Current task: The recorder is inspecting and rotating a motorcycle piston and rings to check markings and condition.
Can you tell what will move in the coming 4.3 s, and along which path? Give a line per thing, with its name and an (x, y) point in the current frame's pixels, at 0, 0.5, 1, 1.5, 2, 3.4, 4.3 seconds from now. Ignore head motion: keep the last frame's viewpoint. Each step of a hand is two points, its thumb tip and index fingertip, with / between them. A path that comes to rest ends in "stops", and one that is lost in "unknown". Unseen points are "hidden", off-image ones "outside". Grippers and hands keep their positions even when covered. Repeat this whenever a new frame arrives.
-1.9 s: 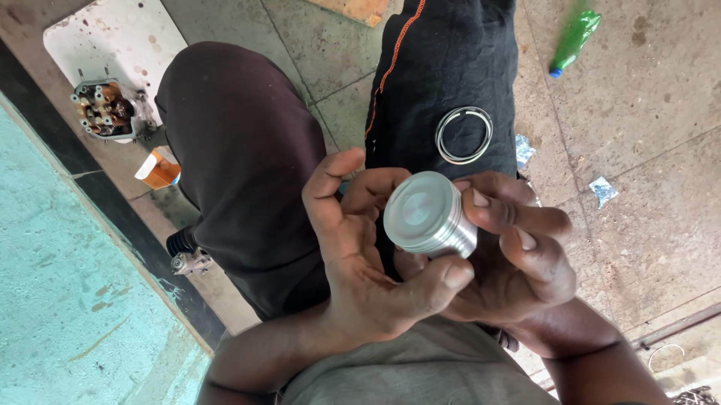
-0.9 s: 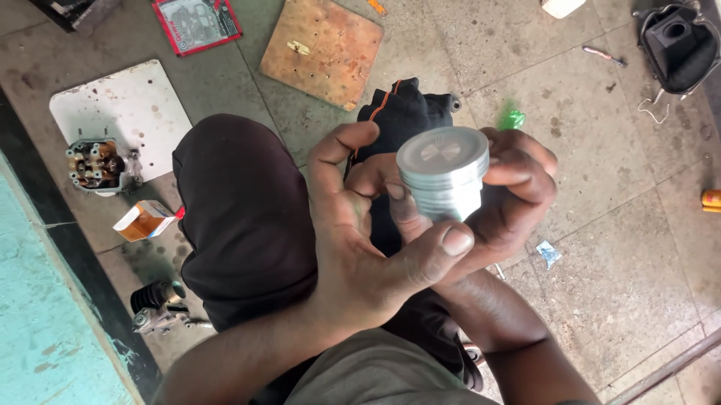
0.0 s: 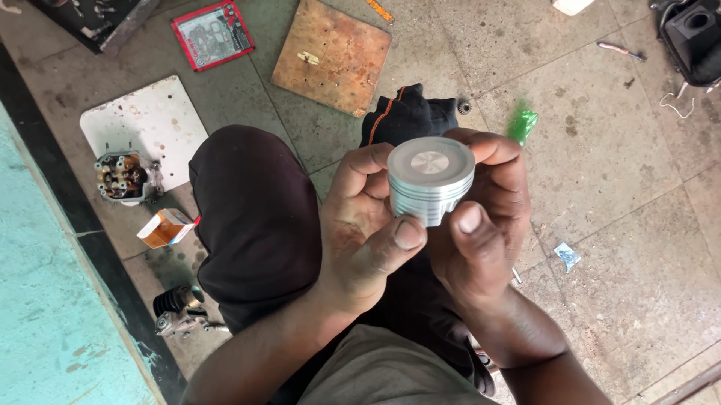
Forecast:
silver motorcycle piston: (430, 178) (434, 177) (422, 183) (414, 194) (410, 198) (411, 225) (396, 232)
left hand: (411, 233)/(398, 156) (392, 221)/(415, 177) (369, 203)/(417, 169) (363, 205)/(412, 184) (364, 207)/(416, 187) (394, 259)/(396, 178) (385, 265)/(395, 182)
right hand: (469, 214)/(461, 164) (448, 218)/(478, 182) (413, 229)/(477, 206) (400, 240)/(478, 214) (398, 239)/(474, 206) (413, 256)/(488, 209) (404, 258)/(473, 214)

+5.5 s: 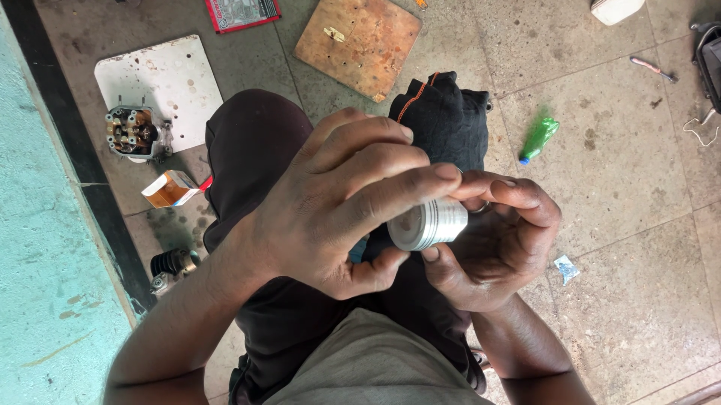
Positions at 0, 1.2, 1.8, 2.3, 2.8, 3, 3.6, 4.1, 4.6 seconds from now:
silver motorcycle piston: (427, 223) (411, 224) (396, 262) (400, 260) (439, 201) (456, 202) (457, 199) (358, 177) (374, 187)
left hand: (409, 247)/(449, 174) (405, 232)/(385, 166) (391, 277)/(412, 152) (397, 279)/(427, 143) (458, 265)/(394, 180) (480, 252)/(421, 173) (475, 237)/(446, 174) (381, 217)/(333, 146) (395, 224)/(353, 156)
right hand: (430, 247)/(507, 188) (396, 258)/(479, 236) (414, 296)/(404, 222) (395, 289)/(406, 229) (411, 219)/(473, 198) (421, 216)/(483, 205) (420, 223)/(479, 204) (503, 203)/(513, 195) (464, 184)/(477, 179)

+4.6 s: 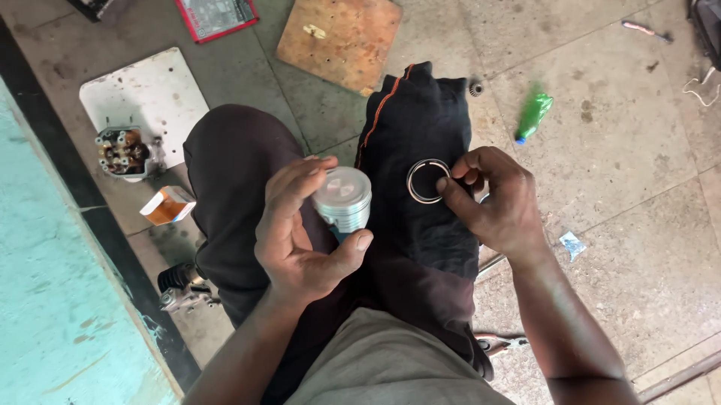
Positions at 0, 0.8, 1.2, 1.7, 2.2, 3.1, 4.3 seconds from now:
silver motorcycle piston: (342, 199) (366, 207) (378, 224) (379, 229) (377, 224) (376, 224) (344, 179)
thin metal piston ring: (429, 181) (455, 180) (405, 218) (429, 235) (426, 212) (455, 205) (362, 254)
left hand: (369, 234)/(317, 171) (385, 248)/(349, 180) (396, 261)/(363, 203) (398, 265)/(366, 215) (397, 259)/(365, 207) (394, 260)/(351, 201) (371, 204)/(299, 159)
right hand: (444, 181)/(457, 174) (480, 199)/(492, 187) (417, 234)/(434, 238) (457, 255)/(452, 237) (448, 195)/(442, 175) (449, 245)/(458, 246) (366, 251)/(367, 243)

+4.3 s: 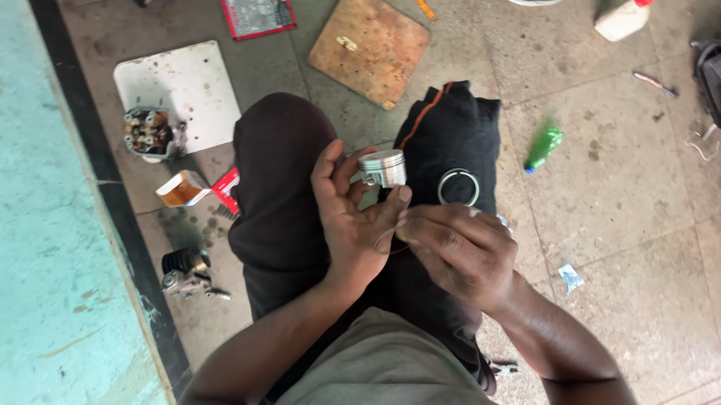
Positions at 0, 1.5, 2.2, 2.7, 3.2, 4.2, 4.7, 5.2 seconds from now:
silver motorcycle piston: (383, 169) (375, 166) (374, 171) (366, 166) (373, 177) (421, 207) (426, 213) (428, 216)
thin metal piston ring: (397, 239) (393, 224) (393, 237) (397, 252) (467, 221) (440, 207) (441, 212) (441, 215)
left hand: (406, 196)/(342, 144) (396, 189)/(340, 144) (401, 197)/(336, 147) (392, 190)/(326, 146) (402, 206)/(330, 154) (434, 250)/(405, 176) (436, 256)/(412, 180) (436, 257)/(413, 185)
right hand: (399, 238)/(405, 228) (388, 250)/(380, 222) (402, 250)/(396, 240) (366, 281)/(390, 241) (471, 222)/(461, 211) (442, 224)/(445, 212) (447, 233)/(459, 222) (450, 243)/(460, 229)

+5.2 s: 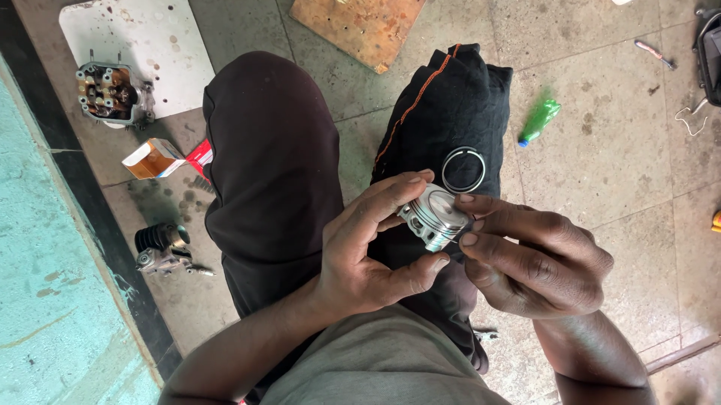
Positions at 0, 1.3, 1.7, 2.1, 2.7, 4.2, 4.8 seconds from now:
silver motorcycle piston: (435, 217) (436, 220) (435, 220) (431, 219) (428, 213) (412, 200) (414, 202)
thin metal piston ring: (451, 218) (447, 219) (446, 219) (442, 216) (437, 209) (422, 201) (423, 202)
left hand: (443, 262)/(419, 182) (444, 266)/(420, 183) (443, 264)/(419, 182) (441, 262)/(418, 181) (435, 257)/(411, 174) (403, 219)/(400, 168) (401, 216)/(407, 172)
right hand: (461, 250)/(472, 235) (460, 245)/(472, 237) (455, 241)/(469, 233) (455, 238)/(471, 227) (439, 241)/(454, 237) (428, 232)/(446, 217) (429, 237)/(454, 193)

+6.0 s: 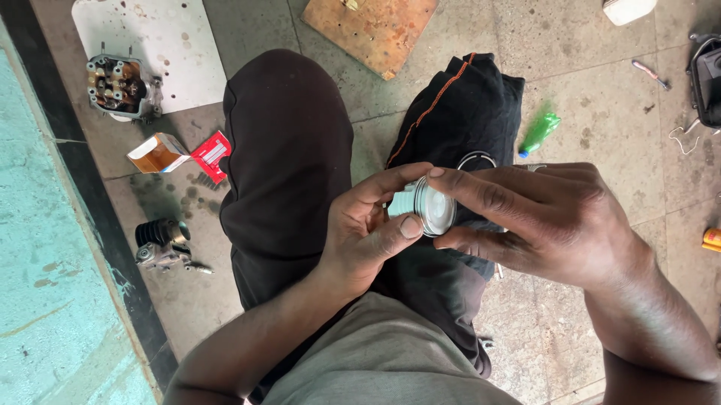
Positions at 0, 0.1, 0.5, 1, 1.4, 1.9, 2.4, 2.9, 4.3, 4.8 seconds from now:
silver motorcycle piston: (424, 205) (424, 206) (419, 199) (419, 192) (414, 187) (411, 180) (399, 174) (399, 180) (379, 173) (380, 172)
left hand: (415, 223)/(424, 172) (414, 224)/(429, 173) (411, 213)/(427, 171) (379, 183)/(416, 170) (389, 192)/(426, 173) (372, 176)/(437, 174) (359, 173)/(425, 188) (352, 172)/(423, 187) (333, 172)/(402, 178) (335, 172)/(401, 177)
right hand: (444, 253)/(440, 177) (442, 251)/(437, 178) (432, 236)/(439, 161) (430, 231)/(435, 161) (427, 225)/(439, 164) (424, 217)/(441, 161) (406, 210)/(436, 176) (389, 227)/(433, 167) (384, 233)/(415, 182) (382, 225)/(418, 180)

